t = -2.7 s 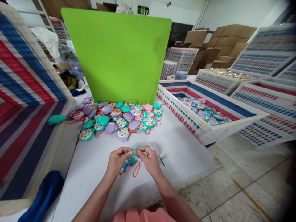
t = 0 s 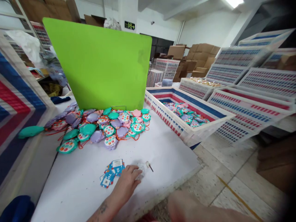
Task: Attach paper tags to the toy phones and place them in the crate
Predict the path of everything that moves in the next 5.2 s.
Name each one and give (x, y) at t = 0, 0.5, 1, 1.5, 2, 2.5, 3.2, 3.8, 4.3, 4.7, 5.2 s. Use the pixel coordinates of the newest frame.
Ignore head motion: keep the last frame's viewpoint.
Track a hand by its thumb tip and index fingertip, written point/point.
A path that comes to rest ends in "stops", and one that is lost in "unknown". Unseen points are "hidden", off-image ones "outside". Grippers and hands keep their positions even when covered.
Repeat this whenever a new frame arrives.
blue paper tag: hidden hidden hidden hidden hidden hidden (117, 164) (120, 163) (122, 167) (123, 165) (120, 166)
left hand: (137, 180)/(143, 172) (136, 176)/(139, 166) (136, 173)/(141, 173) (127, 168)/(132, 167) (106, 160)/(112, 155) (119, 169)/(121, 171) (117, 162)/(116, 161) (121, 160)/(120, 159) (122, 164)/(125, 163) (120, 162)/(121, 165) (117, 160)/(115, 169)

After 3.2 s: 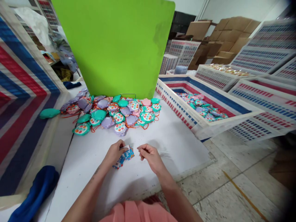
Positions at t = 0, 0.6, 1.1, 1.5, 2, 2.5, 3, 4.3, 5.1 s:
purple toy phone: (108, 123) (108, 123) (108, 123) (108, 123) (108, 123) (108, 123) (107, 121) (116, 141) (120, 139)
blue paper tag: (126, 149) (130, 149) (132, 153) (133, 151) (130, 152) (129, 156) (133, 154) hidden hidden
left hand: (127, 148)/(126, 147) (131, 146)/(130, 146) (132, 151)/(135, 150) (130, 149)/(131, 151) (128, 147)/(125, 154) (129, 145)/(127, 152) (112, 125)/(112, 124) (113, 138)/(112, 141) (118, 138)/(116, 136)
right hand: (140, 149)/(138, 149) (135, 153)/(134, 155) (135, 151)/(134, 155) (133, 151)/(132, 150) (132, 154)/(129, 146) (131, 153)/(130, 155) (136, 150)/(135, 153) (121, 142)/(122, 141) (119, 141)/(118, 136)

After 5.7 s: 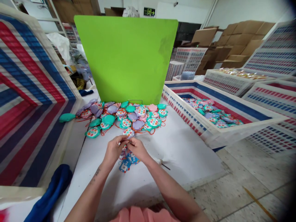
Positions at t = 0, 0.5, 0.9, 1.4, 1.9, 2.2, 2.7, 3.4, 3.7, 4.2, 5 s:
purple toy phone: (124, 149) (124, 149) (124, 148) (124, 147) (125, 155) (125, 156) (125, 156) (124, 154) (155, 139) hidden hidden
blue paper tag: hidden hidden hidden hidden (130, 161) (129, 162) (130, 163) (133, 152) (158, 127) hidden hidden
left hand: (126, 140)/(128, 137) (130, 153)/(135, 150) (132, 153)/(134, 153) (122, 143)/(122, 142) (122, 144)/(122, 143) (122, 144)/(121, 143) (123, 145)/(122, 144) (124, 146)/(126, 142) (132, 160)/(136, 156) (141, 166)/(143, 166) (134, 158)/(136, 157)
right hand: (127, 144)/(126, 144) (127, 144)/(127, 144) (127, 146)/(127, 145) (127, 142)/(125, 143) (126, 144)/(125, 148) (126, 144)/(125, 148) (127, 144)/(126, 148) (132, 141)/(131, 144) (166, 119)/(166, 121) (170, 129)/(166, 127) (149, 146)/(149, 148)

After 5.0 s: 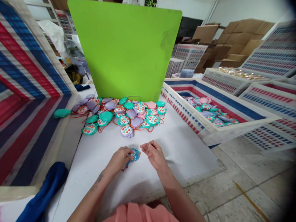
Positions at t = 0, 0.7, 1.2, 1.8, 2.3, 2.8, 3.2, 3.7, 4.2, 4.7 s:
purple toy phone: (127, 131) (127, 131) (127, 131) (127, 131) (127, 131) (127, 131) (127, 131) (127, 131) (129, 133) (123, 136)
blue paper tag: (134, 154) (129, 150) (131, 152) (132, 153) (132, 152) (134, 150) (133, 153) (134, 154) (139, 156) (139, 148)
left hand: (132, 156)/(135, 154) (128, 152)/(129, 150) (129, 150)/(129, 150) (132, 150)/(132, 151) (131, 150)/(132, 149) (133, 152)/(134, 151) (132, 149)/(131, 153) (133, 146)/(132, 151) (132, 136)/(132, 130) (123, 141)/(125, 133)
right hand: (148, 144)/(148, 146) (140, 151)/(140, 151) (136, 155)/(136, 156) (138, 155)/(137, 156) (138, 158)/(136, 159) (135, 153)/(134, 155) (135, 153)/(135, 143) (137, 154)/(134, 157) (141, 152)/(140, 156) (141, 146)/(141, 149)

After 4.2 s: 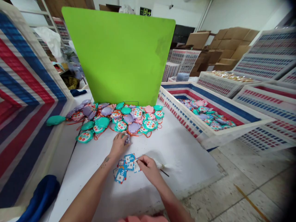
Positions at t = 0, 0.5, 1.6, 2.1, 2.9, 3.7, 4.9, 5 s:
purple toy phone: (126, 139) (120, 143) (142, 161) (141, 161) (142, 161) (143, 174) (138, 176) (137, 178)
blue paper tag: (137, 165) (137, 156) (149, 144) (149, 145) (147, 143) (140, 153) (140, 165) (140, 166)
left hand: (129, 143)/(129, 136) (120, 148)/(122, 140) (133, 163)/(134, 160) (133, 162)/(133, 161) (130, 157)/(130, 160) (136, 162)/(136, 166) (139, 163)/(140, 163) (139, 163)/(141, 161)
right hand: (138, 161)/(138, 164) (139, 154)/(139, 157) (150, 149)/(149, 144) (152, 148)/(150, 144) (149, 144)/(148, 144) (142, 151)/(140, 153) (138, 168)/(136, 167) (137, 166)/(137, 170)

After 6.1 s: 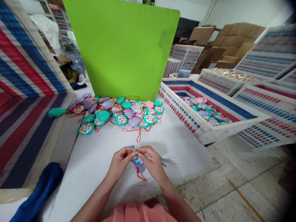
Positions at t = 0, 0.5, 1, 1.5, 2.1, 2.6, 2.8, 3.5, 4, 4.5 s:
purple toy phone: (140, 166) (141, 162) (141, 162) (141, 163) (138, 163) (138, 165) (142, 159) hidden hidden hidden
blue paper tag: (137, 160) (136, 162) (135, 162) (135, 162) (137, 160) (138, 162) (146, 151) hidden hidden hidden
left hand: (136, 153)/(136, 152) (134, 152)/(135, 151) (134, 152)/(135, 151) (134, 153)/(135, 152) (135, 154)/(137, 154) (136, 156)/(135, 156) (133, 153)/(135, 151) (140, 163)/(143, 156) (140, 153)/(141, 155) (125, 146)/(127, 147)
right hand: (140, 153)/(137, 152) (141, 153)/(138, 156) (141, 154)/(139, 157) (141, 155)/(139, 158) (140, 155)/(139, 158) (138, 156)/(137, 158) (148, 145)/(147, 148) (169, 131)/(166, 128) (147, 147)/(144, 144) (148, 144)/(148, 144)

